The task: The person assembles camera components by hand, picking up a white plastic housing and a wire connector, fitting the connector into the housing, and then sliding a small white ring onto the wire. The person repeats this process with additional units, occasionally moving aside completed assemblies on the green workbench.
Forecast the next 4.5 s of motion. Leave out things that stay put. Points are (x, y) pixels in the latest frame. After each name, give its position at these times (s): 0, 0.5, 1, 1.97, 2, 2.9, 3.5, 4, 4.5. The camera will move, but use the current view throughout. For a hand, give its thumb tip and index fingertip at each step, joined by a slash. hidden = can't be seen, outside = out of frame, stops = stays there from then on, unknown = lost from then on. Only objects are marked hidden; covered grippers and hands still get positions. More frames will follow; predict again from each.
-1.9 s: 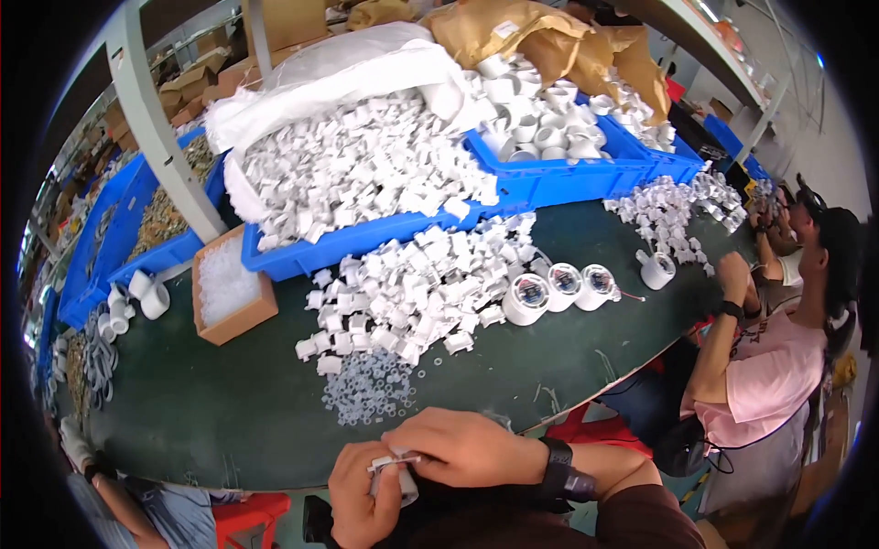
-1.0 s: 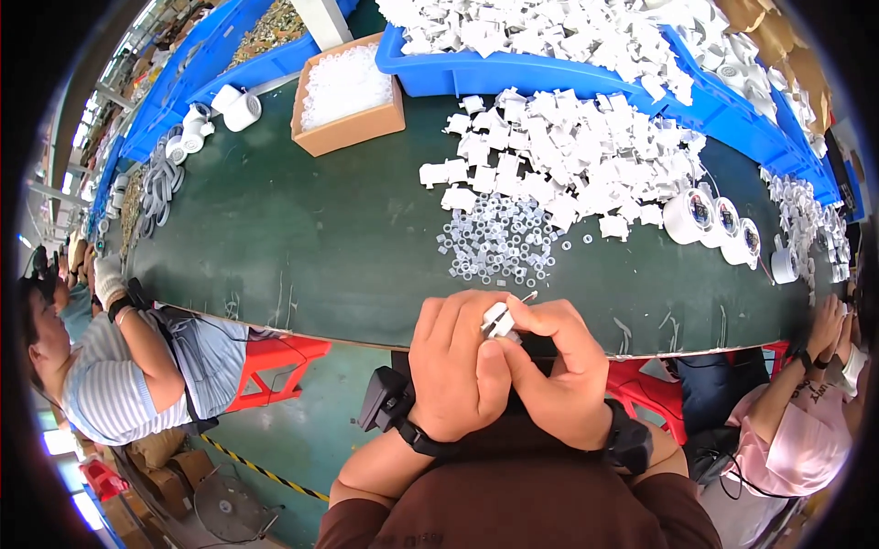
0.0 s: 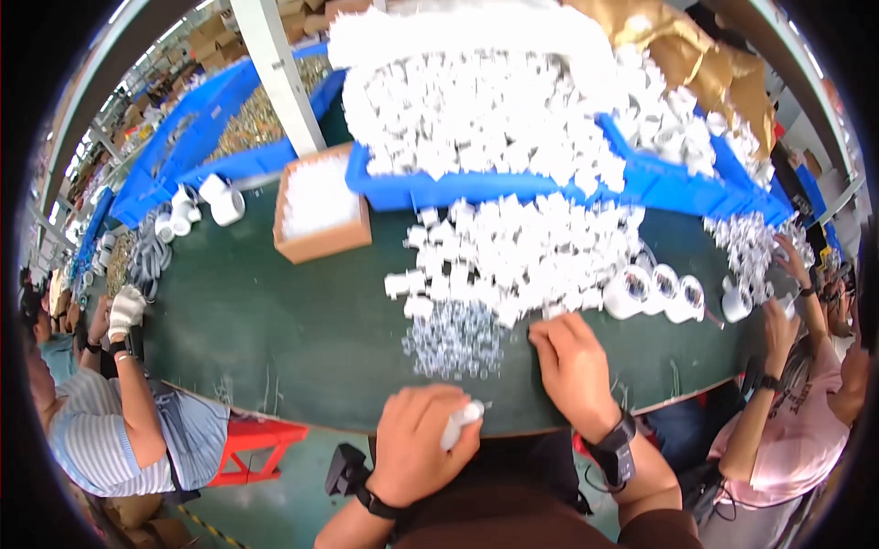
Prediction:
white camera housing: (452, 430) (452, 435) (447, 438) (421, 453) (420, 452) (236, 255) stops
white camera housing: (626, 291) (626, 291) (626, 291) (626, 291) (626, 291) (630, 334) (456, 431) (457, 431) (452, 439)
small white plastic bracket: (471, 412) (465, 417) (456, 423) hidden hidden (249, 233) stops
small translucent ring: hidden (476, 410) (470, 412) (441, 433) (439, 432) hidden hidden hidden hidden
left hand: (469, 422)/(463, 404) (468, 426)/(466, 406) (472, 428)/(463, 408) (440, 441)/(435, 434) (435, 441)/(431, 433) (454, 436)/(456, 409) (465, 430)/(459, 400) (459, 422)/(461, 405) (464, 423)/(463, 411)
right hand: (543, 337)/(540, 331) (492, 422)/(480, 414) (481, 419)/(470, 408) (448, 432)/(439, 419) (445, 432)/(438, 419) (605, 374)/(642, 311) (479, 425)/(470, 382) (478, 421)/(475, 410) (553, 331)/(556, 305)

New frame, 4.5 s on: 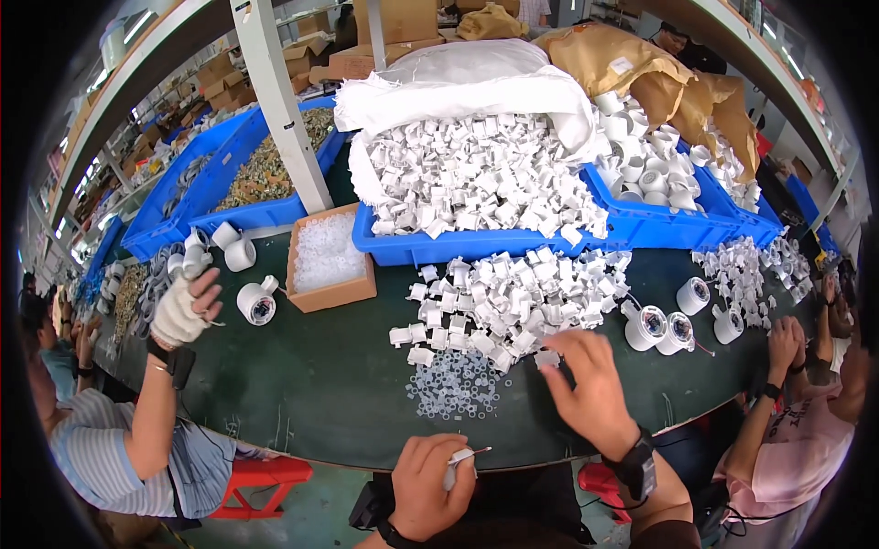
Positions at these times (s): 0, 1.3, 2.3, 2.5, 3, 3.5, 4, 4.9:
white camera housing: (455, 474) (469, 481) (438, 448) (441, 450) (442, 448) (439, 453) (426, 472) (444, 459)
small white plastic bracket: (547, 360) (474, 449) (455, 445) (456, 448) (450, 444) (446, 450) (421, 433) (457, 443)
left hand: (466, 460)/(465, 448) (468, 468)/(473, 458) (445, 448)/(446, 421) (446, 450)/(447, 420) (456, 459)/(451, 427) (448, 459)/(449, 435) (418, 441)/(431, 432) (458, 457)/(457, 438)
right hand: (547, 374)/(549, 350) (483, 459)/(476, 444) (466, 460)/(457, 432) (469, 464)/(461, 435) (456, 462)/(465, 439) (455, 468)/(461, 444) (452, 447)/(453, 443) (523, 386)/(521, 385)

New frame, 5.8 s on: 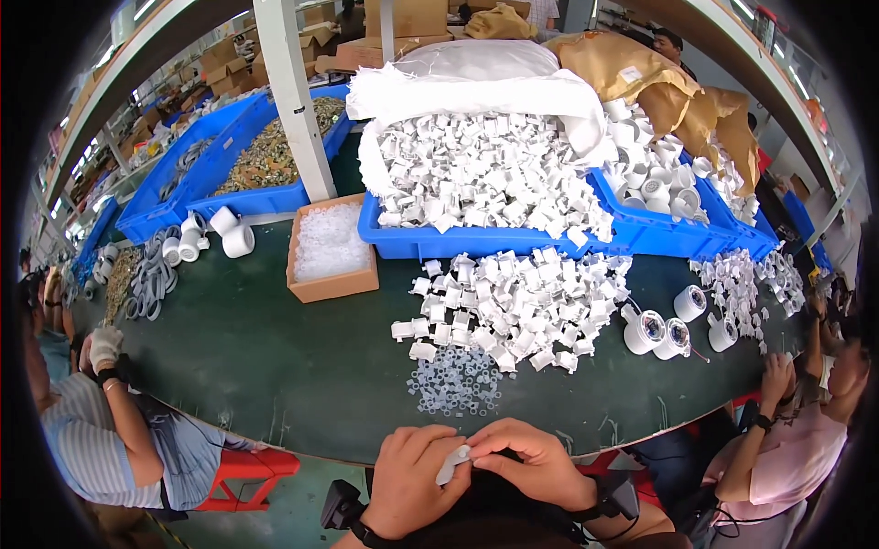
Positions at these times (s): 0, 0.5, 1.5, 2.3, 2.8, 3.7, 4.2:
white camera housing: (449, 468) (449, 470) (372, 430) (236, 293) stops
white camera housing: (644, 331) (644, 331) (644, 331) (660, 338) (424, 453) (446, 470) (441, 474)
small white plastic bracket: (461, 453) hidden hidden (249, 274) stops
left hand: (463, 462)/(461, 443) (459, 467)/(453, 448) (389, 439)/(366, 411) (414, 450)/(411, 426) (442, 469)/(423, 434) (445, 463)/(446, 451) (444, 460)/(446, 454)
right hand: (481, 459)/(473, 448) (472, 458)/(462, 448) (487, 436)/(484, 423) (636, 359)/(660, 319) (454, 487)/(445, 432) (460, 458)/(453, 452) (511, 399)/(511, 376)

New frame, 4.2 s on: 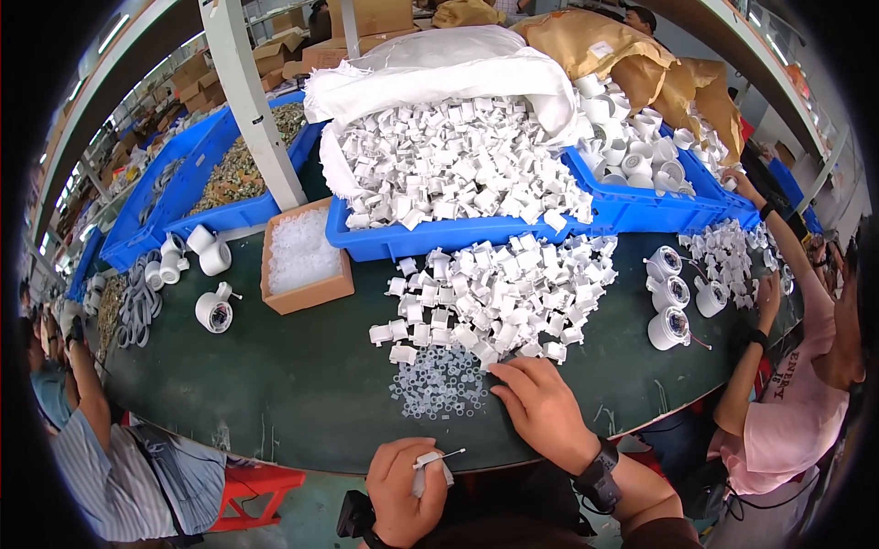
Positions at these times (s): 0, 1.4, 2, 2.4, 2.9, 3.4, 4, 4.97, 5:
white camera housing: (431, 476) (448, 497) (420, 465) (423, 446) (434, 456) (426, 474) (424, 465) (425, 474) (424, 475)
small white plastic bracket: hidden (461, 449) (446, 451) (447, 444) (441, 447) (439, 455) (442, 447) (438, 454) (438, 453)
small translucent ring: hidden hidden hidden hidden hidden hidden (496, 387) (441, 449) (441, 449)
left hand: (434, 461)/(436, 455) (440, 474)/(451, 473) (429, 452)/(429, 428) (428, 451)/(424, 415) (443, 463)/(435, 429) (445, 465)/(439, 443) (441, 460)/(438, 437) (444, 460)/(433, 451) (443, 461)/(432, 453)
right hand: (499, 392)/(496, 369) (467, 466)/(447, 440) (456, 467)/(438, 433) (454, 461)/(437, 426) (443, 466)/(444, 438) (460, 455)/(457, 448) (502, 395)/(502, 386) (449, 445)/(441, 439) (449, 447)/(441, 441)

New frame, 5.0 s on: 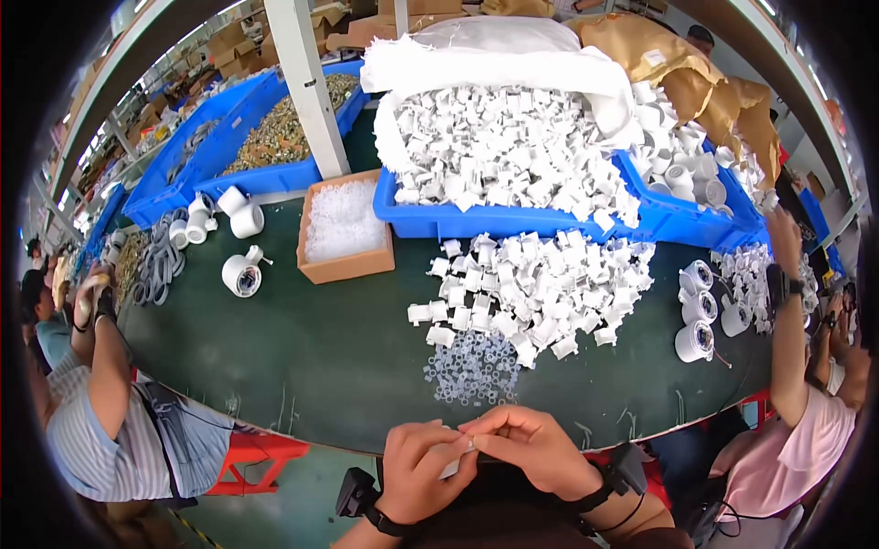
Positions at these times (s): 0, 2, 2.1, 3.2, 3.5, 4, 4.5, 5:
white camera housing: (452, 464) (247, 264) stops
white camera housing: (695, 342) (452, 453) (452, 452) (457, 453) (458, 453) (473, 479) (449, 477) (453, 435)
small white plastic bracket: (467, 443) (266, 251) stops
small white plastic bracket: hidden (564, 347) (564, 347) (562, 349) (568, 348) (499, 442) (479, 446) (458, 437)
left hand: (468, 451)/(461, 443) (466, 463)/(452, 423) (464, 461)/(451, 422) unknown
right hand: (478, 438)/(470, 431) (486, 464)/(478, 437) (484, 462)/(475, 437) (569, 365)/(570, 348) (578, 358)/(569, 339) (499, 453)/(488, 427) (488, 456)/(466, 429) (473, 454)/(457, 415)

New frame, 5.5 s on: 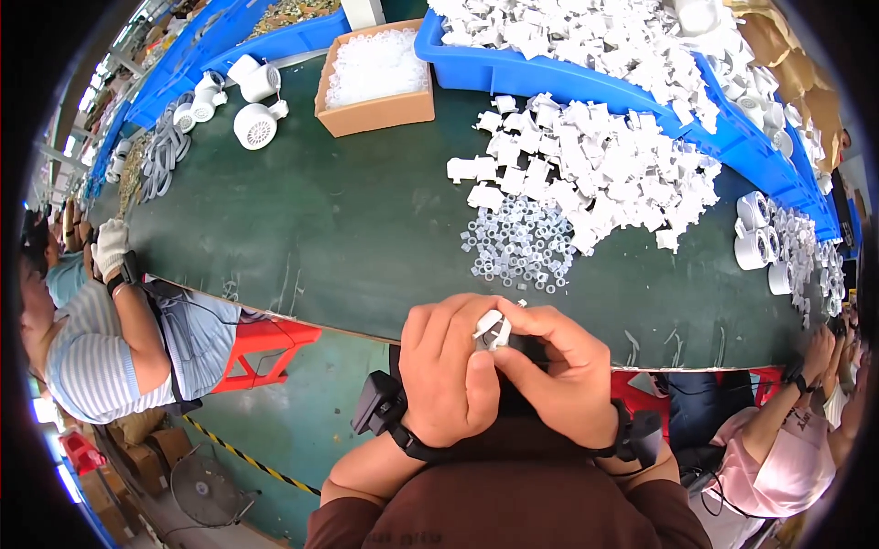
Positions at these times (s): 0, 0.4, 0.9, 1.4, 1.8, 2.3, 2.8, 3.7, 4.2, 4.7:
white camera housing: (488, 336) (486, 338) (473, 361) (485, 357) (493, 354) (485, 356) (484, 357) (284, 163) stops
white camera housing: (753, 210) (753, 210) (753, 210) (753, 210) (753, 210) (753, 210) (753, 210) (758, 213) (709, 243) (709, 243)
white camera housing: (751, 250) (751, 250) (751, 250) (751, 250) (751, 250) (751, 250) (751, 250) (737, 248) (678, 293) (678, 293)
white camera housing: (769, 243) (769, 243) (769, 243) (769, 243) (769, 243) (769, 243) (769, 243) (765, 250) (722, 264) (698, 263)
white camera housing: (780, 277) (780, 277) (780, 277) (780, 277) (780, 277) (780, 277) (780, 277) (780, 277) (780, 277) (747, 258)
small white plastic bracket: (501, 334) (499, 331) (493, 342) (514, 333) (525, 330) hidden hidden hidden hidden hidden
small translucent ring: hidden hidden (551, 288) (551, 288) (552, 322) (504, 337) (506, 327) hidden hidden hidden
left hand: (489, 346)/(491, 298) (496, 351)/(493, 309) (499, 352)/(494, 318) (506, 345)/(505, 317) (509, 344)/(514, 317) (506, 353)/(496, 329) (501, 344)/(500, 336) (380, 276)/(325, 231) (383, 282)/(339, 234) (389, 286)/(348, 238)
right hand: (499, 358)/(499, 307) (485, 359)/(501, 316) (503, 359)/(505, 324) (565, 300)/(564, 282) (562, 326)/(558, 308) (517, 345)/(504, 334) (516, 335)/(509, 317) (750, 214)/(767, 200) (718, 252)/(736, 216) (734, 260)/(751, 237)

